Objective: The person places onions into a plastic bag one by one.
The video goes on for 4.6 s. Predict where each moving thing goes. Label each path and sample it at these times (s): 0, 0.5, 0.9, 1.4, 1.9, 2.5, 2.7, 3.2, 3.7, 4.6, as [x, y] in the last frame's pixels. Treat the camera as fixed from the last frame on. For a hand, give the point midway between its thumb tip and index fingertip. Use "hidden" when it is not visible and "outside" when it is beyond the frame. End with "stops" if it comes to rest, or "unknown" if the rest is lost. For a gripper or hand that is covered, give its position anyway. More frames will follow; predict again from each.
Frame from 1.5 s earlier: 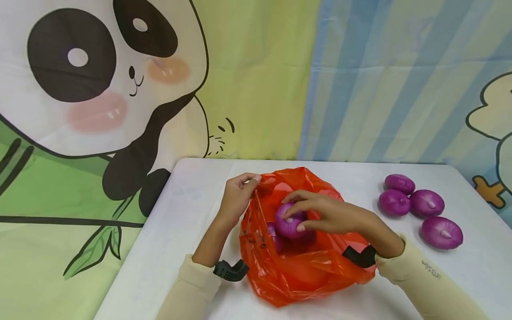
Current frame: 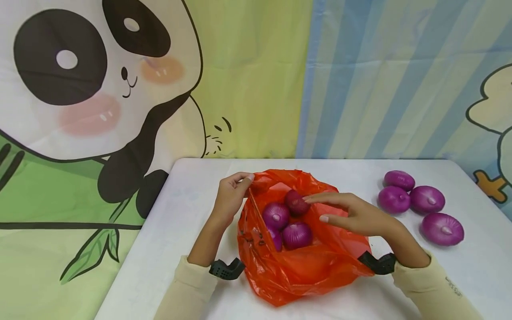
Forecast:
large purple onion: [442, 229] [442, 229] [442, 229] [442, 229] [442, 229] [441, 230] [441, 231] [441, 231] [433, 223] [410, 203]
right hand: [313, 212] [352, 200] [371, 200] [415, 208] [455, 208] [445, 218] [443, 221] [443, 220] [432, 213] [409, 196]

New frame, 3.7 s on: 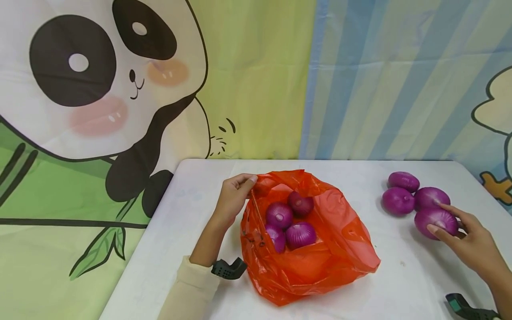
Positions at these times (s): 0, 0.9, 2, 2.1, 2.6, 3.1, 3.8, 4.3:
large purple onion: [436, 223] [413, 203] [355, 177] [349, 178] [315, 205] [297, 218] [292, 211] [308, 221]
right hand: [437, 214] [413, 196] [353, 175] [346, 176] [312, 204] [292, 217] [288, 207] [293, 209]

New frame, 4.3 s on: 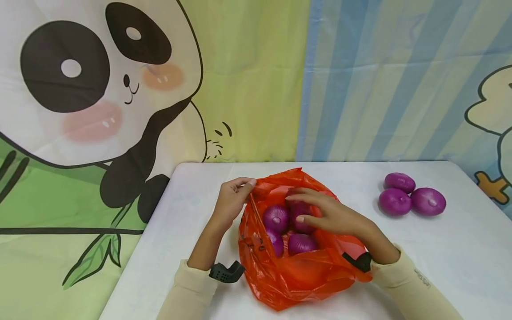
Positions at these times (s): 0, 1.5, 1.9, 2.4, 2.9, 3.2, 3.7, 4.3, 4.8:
purple onion: [394, 202] [394, 202] [394, 202] [394, 202] [393, 203] [392, 204] [389, 205] [389, 201] [382, 187]
right hand: [290, 212] [364, 186] [386, 182] [392, 189] [387, 195] [383, 202] [380, 204] [382, 200] [375, 186]

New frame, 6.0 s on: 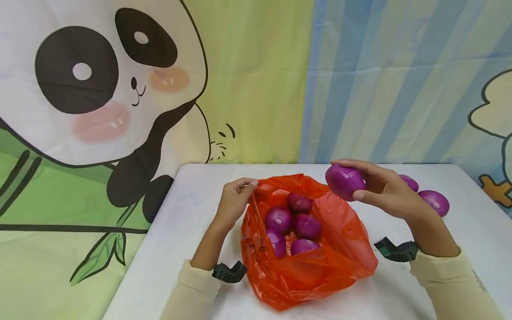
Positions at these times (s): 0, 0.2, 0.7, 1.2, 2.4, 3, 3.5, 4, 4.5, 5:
purple onion: [345, 182] [337, 189] [309, 205] [299, 220] [286, 239] stops
right hand: [344, 182] [337, 190] [309, 204] [293, 221] [296, 212] [325, 203] [350, 195] [375, 189] [414, 178] [430, 187]

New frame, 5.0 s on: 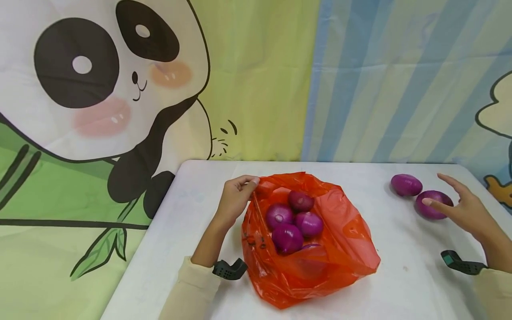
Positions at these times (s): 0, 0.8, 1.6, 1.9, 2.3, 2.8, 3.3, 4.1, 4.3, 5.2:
purple onion: [433, 204] [429, 209] [420, 199] [414, 193] [405, 184] [384, 184] [353, 189] [290, 211] [284, 217] hidden
right hand: [435, 187] [430, 203] [418, 195] [414, 189] [408, 180] [390, 179] [360, 180] [295, 200] [287, 207] [276, 216]

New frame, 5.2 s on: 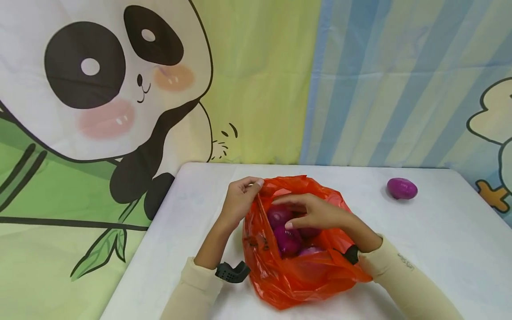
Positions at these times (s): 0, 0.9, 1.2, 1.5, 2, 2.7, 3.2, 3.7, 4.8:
right hand: [277, 216] [297, 208] [306, 209] [324, 199] [352, 186] [387, 178] [407, 176] [409, 181] [399, 184]

